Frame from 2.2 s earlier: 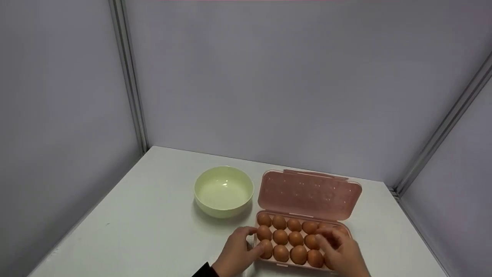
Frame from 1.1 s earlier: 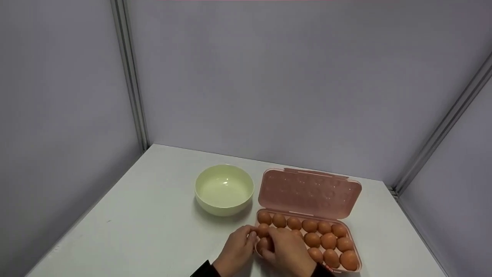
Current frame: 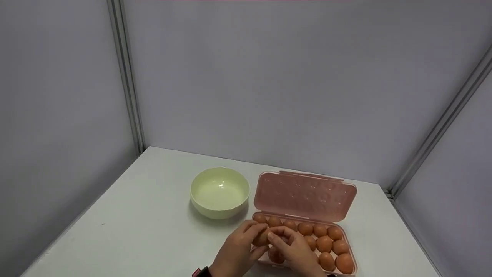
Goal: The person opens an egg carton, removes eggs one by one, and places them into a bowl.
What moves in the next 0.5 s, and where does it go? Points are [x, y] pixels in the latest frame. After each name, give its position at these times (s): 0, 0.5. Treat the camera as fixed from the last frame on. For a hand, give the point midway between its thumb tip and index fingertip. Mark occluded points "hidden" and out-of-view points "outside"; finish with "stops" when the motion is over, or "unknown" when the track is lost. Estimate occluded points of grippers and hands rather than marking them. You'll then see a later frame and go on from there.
brown egg: [261, 236] [226, 193]
left hand: [267, 234] [227, 195]

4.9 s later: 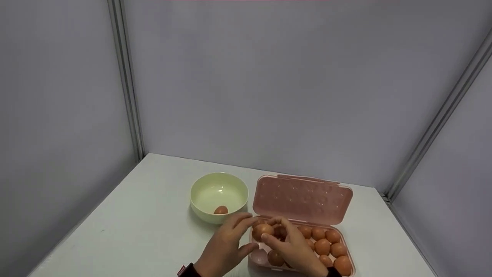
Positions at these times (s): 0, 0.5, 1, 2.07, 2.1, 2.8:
brown egg: [263, 232] [266, 236] [262, 237] [213, 207] [213, 207] hidden
left hand: [257, 232] [269, 239] [267, 234] [212, 200] [212, 202] [211, 208]
right hand: [263, 229] [263, 231] [264, 232] [263, 237] [263, 237] [260, 240]

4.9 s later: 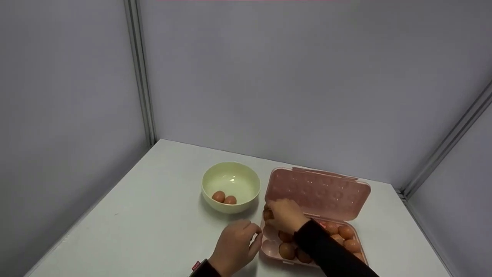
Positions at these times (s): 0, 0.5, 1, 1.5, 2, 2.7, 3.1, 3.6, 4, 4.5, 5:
brown egg: [268, 215] [269, 215] [275, 221] [271, 235] [271, 238] [271, 238] [271, 238] [270, 236] [269, 234] [267, 232] [265, 230]
left hand: [259, 236] [258, 237] [263, 228] [273, 234] [274, 240] [274, 240] [273, 240] [273, 238] [271, 236] [269, 234] [266, 231]
right hand: [266, 217] [268, 215] [275, 219] [273, 229] [272, 231] stops

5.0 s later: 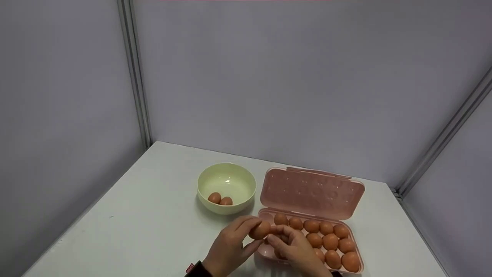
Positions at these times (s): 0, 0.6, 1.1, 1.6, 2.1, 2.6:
brown egg: [260, 230] [248, 217] [233, 186] [236, 194] [235, 200] hidden
left hand: [261, 231] [250, 218] [235, 187] [230, 194] [232, 200] [245, 194]
right hand: [266, 234] [265, 234] [274, 227] [277, 239] [278, 249] [282, 248]

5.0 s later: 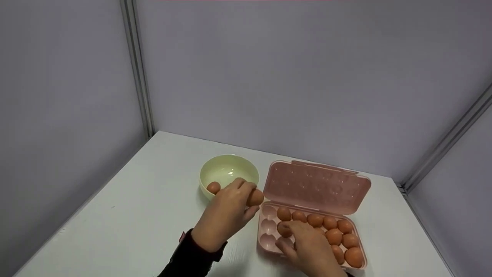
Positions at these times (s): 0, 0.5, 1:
brown egg: [255, 198] [234, 180] [231, 185]
left hand: [253, 198] [233, 184] [228, 187]

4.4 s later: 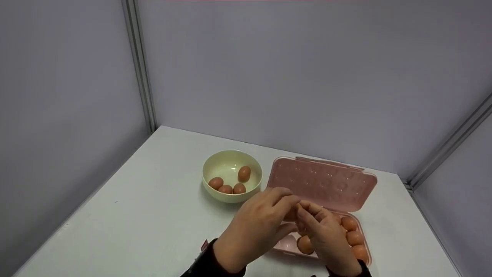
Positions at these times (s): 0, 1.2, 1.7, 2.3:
left hand: [296, 214] [297, 213] [294, 212] [288, 206]

